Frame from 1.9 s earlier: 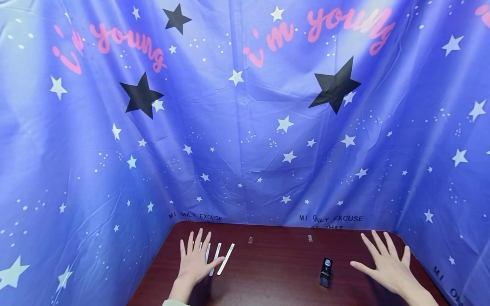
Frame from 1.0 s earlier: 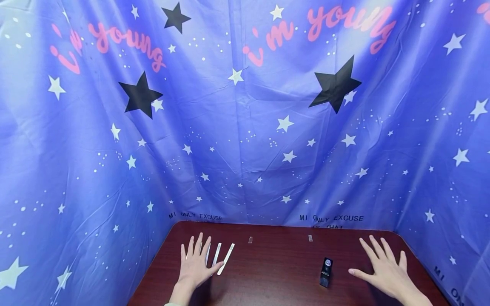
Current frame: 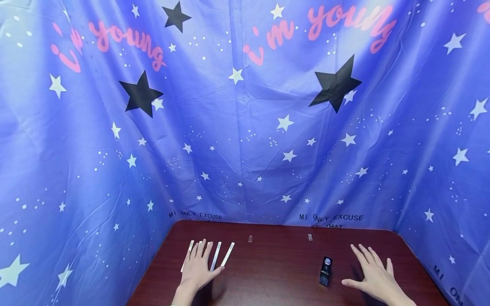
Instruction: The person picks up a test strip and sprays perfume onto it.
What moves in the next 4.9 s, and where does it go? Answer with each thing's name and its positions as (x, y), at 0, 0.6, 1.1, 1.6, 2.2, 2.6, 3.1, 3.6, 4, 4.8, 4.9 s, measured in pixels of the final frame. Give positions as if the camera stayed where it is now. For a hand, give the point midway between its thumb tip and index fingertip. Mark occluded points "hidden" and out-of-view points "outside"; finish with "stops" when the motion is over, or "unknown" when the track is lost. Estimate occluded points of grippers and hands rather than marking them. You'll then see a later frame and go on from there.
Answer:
left hand: (220, 257) (221, 260) (221, 262) (221, 265) (221, 266) (221, 266) (218, 267) (217, 273) (218, 274) stops
right hand: (353, 264) (349, 266) (344, 267) (339, 266) (333, 266) stops

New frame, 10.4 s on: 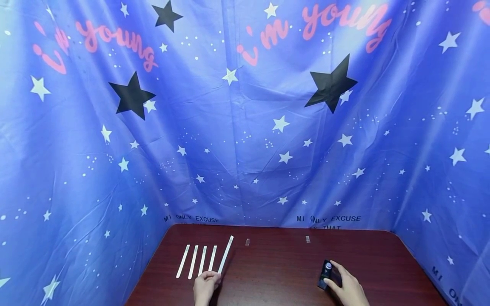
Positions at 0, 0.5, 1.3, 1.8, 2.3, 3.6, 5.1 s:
black perfume bottle: (325, 275) (324, 274) (323, 274) (323, 273) (323, 273) (323, 273) (309, 265)
white paper test strip: (226, 255) (228, 256) (232, 257) (241, 257) (248, 259) (253, 261) (258, 262)
left hand: (223, 277) (227, 278) (236, 281) (245, 283) (251, 286) (257, 288) (261, 290)
right hand: (332, 273) (331, 272) (330, 271) (330, 271) (330, 271) (328, 274) (321, 253)

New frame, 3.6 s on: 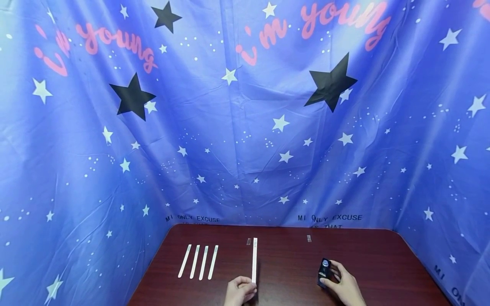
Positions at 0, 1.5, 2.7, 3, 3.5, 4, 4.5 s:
black perfume bottle: (324, 272) (310, 264) (284, 250) (284, 248) (286, 248) (291, 256) (300, 270)
white paper test strip: (254, 260) (259, 261) (274, 257) (275, 257) (275, 257) (269, 253) (257, 248)
left hand: (258, 287) (262, 289) (275, 284) (277, 284) (277, 284) (272, 280) (261, 273)
right hand: (329, 273) (322, 252) (290, 238) (289, 237) (292, 235) (299, 243) (307, 256)

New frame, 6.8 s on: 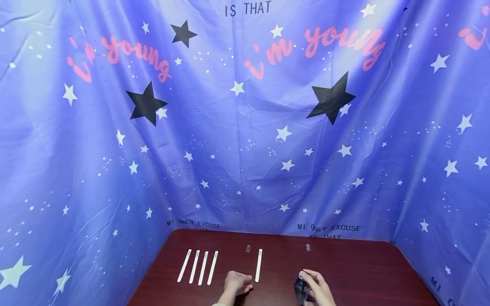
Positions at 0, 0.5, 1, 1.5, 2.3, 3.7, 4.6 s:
black perfume bottle: (301, 289) (298, 289) (296, 289) (296, 290) (296, 289) (296, 284) (291, 268)
white paper test strip: (212, 268) (212, 268) (212, 268) (212, 268) (215, 264) (236, 255) (256, 256)
left hand: (254, 281) (226, 274) (207, 280) (211, 284) (210, 284) (238, 275) (258, 280)
right hand: (306, 273) (304, 275) (300, 275) (301, 276) (301, 276) (301, 268) (297, 256)

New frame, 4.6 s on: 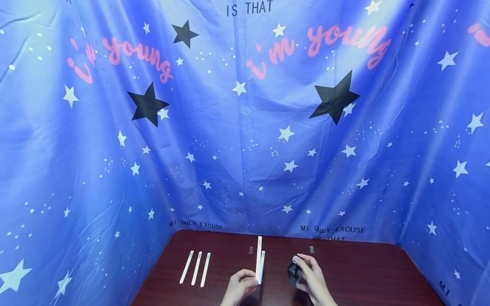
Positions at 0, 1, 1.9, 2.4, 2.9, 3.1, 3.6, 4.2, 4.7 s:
black perfume bottle: (294, 271) (290, 267) (292, 264) (293, 265) (296, 264) (296, 264) (297, 269) (304, 279) (309, 288)
white paper test strip: (259, 258) (271, 264) (282, 270) (283, 271) (285, 272) (284, 272) (281, 269) (276, 266) (274, 265)
left hand: (261, 283) (272, 288) (282, 294) (283, 296) (284, 297) (284, 296) (281, 294) (276, 289) (277, 284)
right hand: (300, 259) (296, 255) (297, 252) (299, 251) (302, 251) (302, 251) (305, 257) (312, 265) (318, 271)

